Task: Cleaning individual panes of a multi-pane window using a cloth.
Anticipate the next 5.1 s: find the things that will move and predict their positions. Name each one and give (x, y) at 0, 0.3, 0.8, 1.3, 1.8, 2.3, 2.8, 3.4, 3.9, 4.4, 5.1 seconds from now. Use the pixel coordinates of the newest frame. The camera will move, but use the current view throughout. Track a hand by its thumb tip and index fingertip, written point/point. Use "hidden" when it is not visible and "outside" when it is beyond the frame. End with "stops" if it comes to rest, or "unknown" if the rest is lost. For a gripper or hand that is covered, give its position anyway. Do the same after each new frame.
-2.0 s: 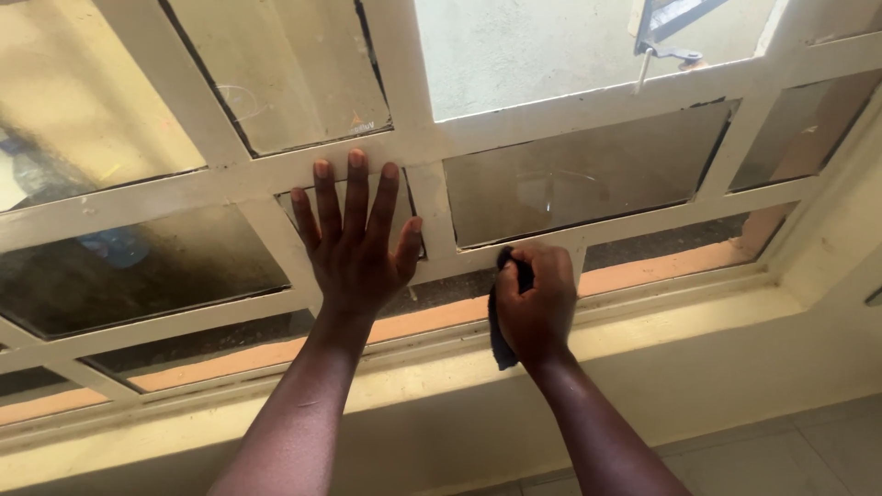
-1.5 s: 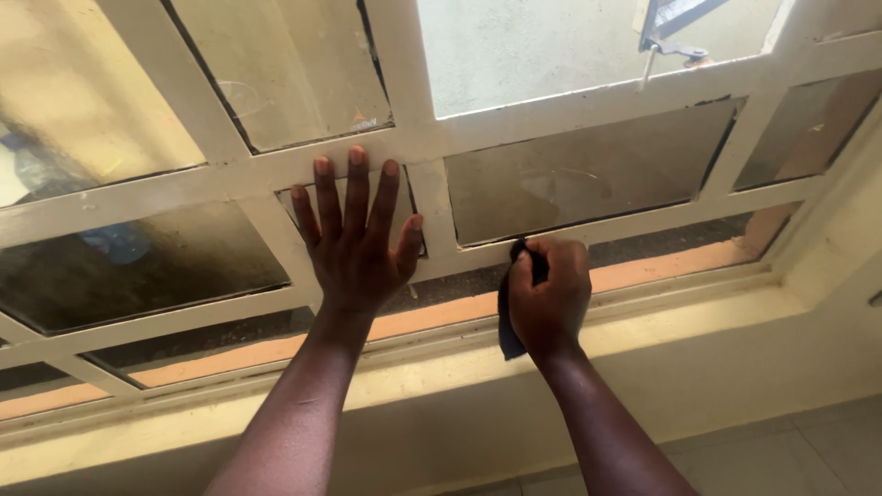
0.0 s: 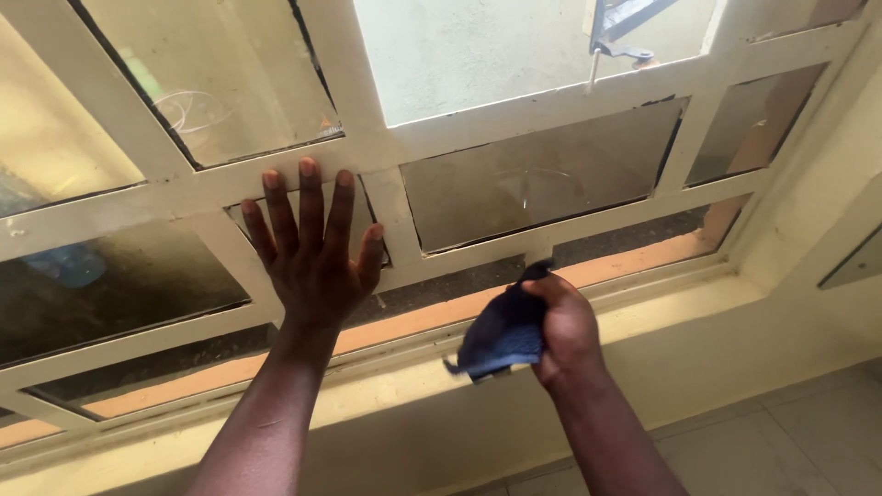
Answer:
dark blue cloth: (502, 331) (499, 316) (501, 305) (490, 311) (486, 312) (496, 306) (481, 315) (480, 316) (488, 298) (481, 311) (480, 312)
right hand: (535, 280)/(529, 272) (518, 270)/(532, 247) (516, 262)/(525, 255) (508, 265)/(519, 256) (507, 265)/(517, 255) (515, 264)/(525, 253) (499, 266)/(507, 255) (498, 262)/(506, 253) (505, 248)/(515, 239) (493, 259)/(500, 249) (495, 257)/(503, 248)

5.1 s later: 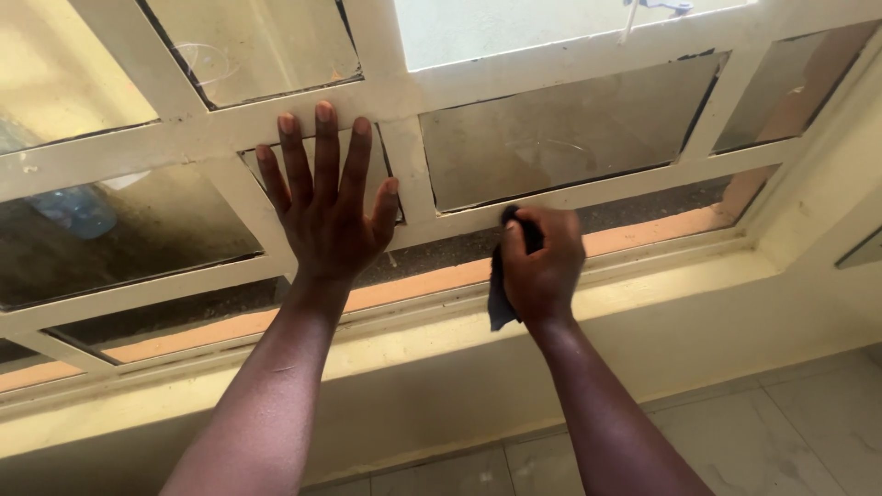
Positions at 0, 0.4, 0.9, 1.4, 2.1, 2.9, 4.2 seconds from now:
dark blue cloth: (498, 278) (504, 267) (498, 266) (500, 271) (502, 274) (510, 269) (493, 323)
right hand: (517, 223)/(526, 213) (525, 214)/(533, 206) (519, 220)/(527, 208) (517, 218)/(526, 207) (519, 219)/(531, 210) (525, 218)/(536, 209) (502, 269)/(512, 262)

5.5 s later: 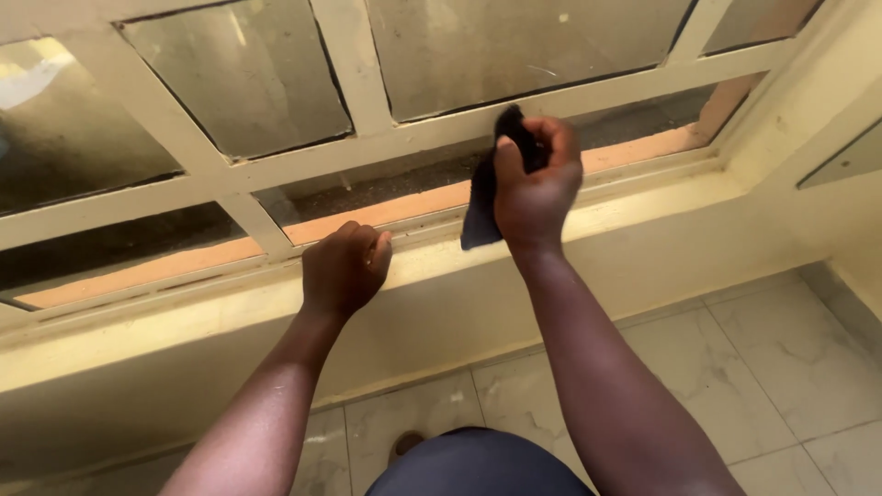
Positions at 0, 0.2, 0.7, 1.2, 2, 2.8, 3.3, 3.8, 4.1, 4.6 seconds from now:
dark blue cloth: (484, 187) (466, 194) (463, 183) (460, 178) (466, 197) (465, 185) (481, 190) (490, 181) (471, 168) (452, 235)
right hand: (507, 140)/(523, 127) (486, 147)/(502, 131) (484, 130)/(497, 119) (472, 127)/(490, 115) (479, 145)/(494, 131) (479, 135)/(496, 121) (499, 143)/(515, 132) (507, 128)/(522, 119) (489, 113)/(509, 103) (463, 182)/(478, 176)

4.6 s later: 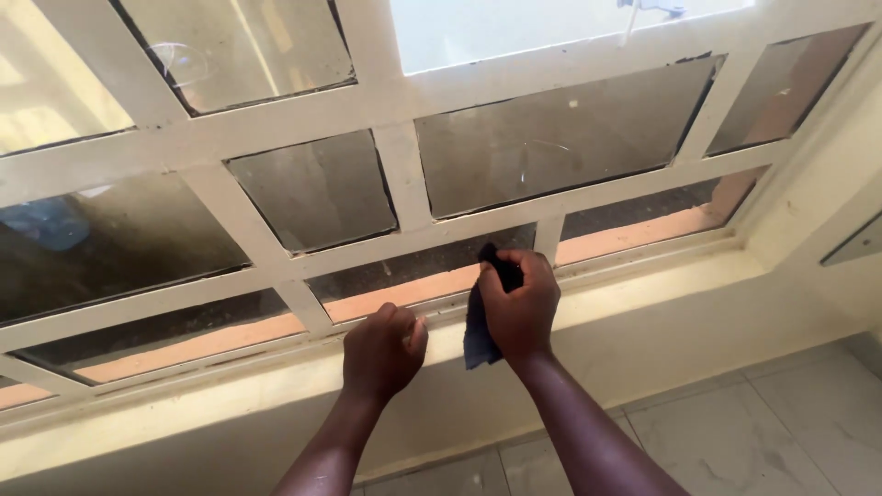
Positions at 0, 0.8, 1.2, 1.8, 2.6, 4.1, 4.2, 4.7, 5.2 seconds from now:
dark blue cloth: (477, 311) (492, 294) (479, 293) (484, 296) (487, 293) (486, 310) (484, 309) (496, 299) (497, 296)
left hand: (420, 321)/(406, 333) (422, 322)/(409, 334) (419, 322)/(406, 335) (419, 319)/(406, 331) (419, 319)/(407, 332) (404, 318)/(399, 320) stops
right hand: (486, 262)/(501, 256) (504, 249)/(514, 241) (496, 251)/(504, 245) (499, 249)/(509, 243) (499, 247)/(507, 243) (500, 265)/(511, 262) (492, 270)/(509, 264) (508, 264)/(514, 253) (513, 259)/(522, 250)

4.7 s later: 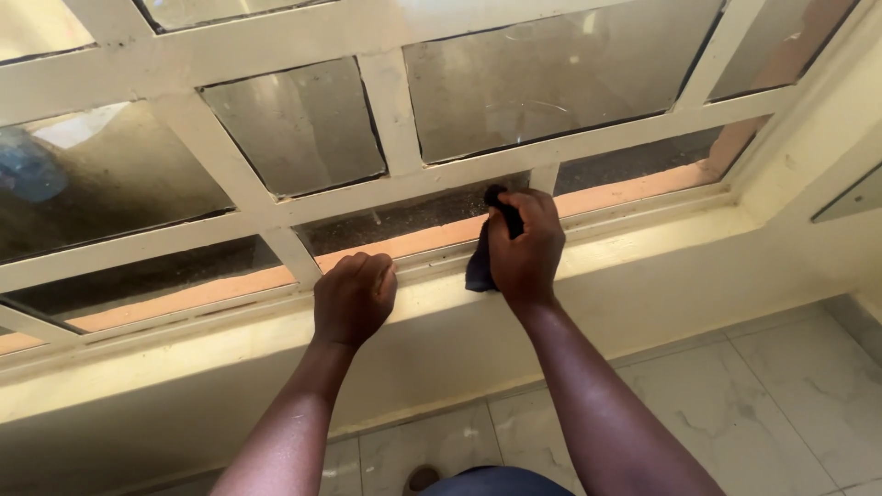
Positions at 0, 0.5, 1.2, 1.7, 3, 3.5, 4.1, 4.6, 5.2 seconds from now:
dark blue cloth: (482, 248) (484, 245) (495, 237) (498, 238) (499, 252) (492, 249) (482, 264) (457, 265) (451, 260)
right hand: (496, 213)/(502, 200) (500, 208)/(510, 198) (512, 195)/(522, 189) (515, 197)/(525, 191) (519, 206)/(529, 202) (510, 208)/(522, 202) (498, 220)/(508, 217) (470, 218)/(480, 213) (459, 220)/(468, 213)

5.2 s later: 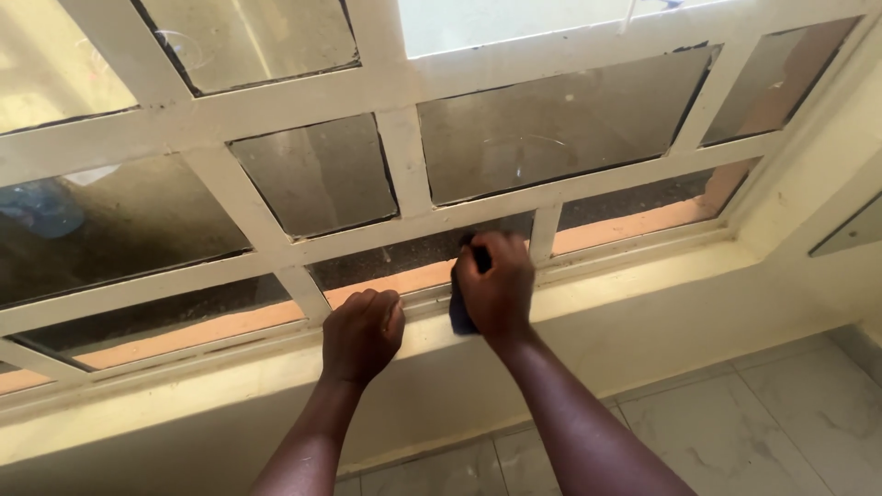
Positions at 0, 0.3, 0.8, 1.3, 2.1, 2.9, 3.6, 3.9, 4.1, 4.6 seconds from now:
dark blue cloth: (458, 292) (450, 285) (445, 300) (444, 306) (446, 307) (439, 309) (434, 308) (432, 295) (431, 310) (424, 298)
right hand: (465, 253)/(473, 247) (462, 245)/(470, 240) (452, 259)/(459, 252) (452, 265)/(458, 261) (452, 265)/(458, 260) (441, 267)/(447, 260) (438, 265)/(442, 259) (437, 253)/(442, 249) (432, 270)/(437, 263) (426, 254)/(432, 250)

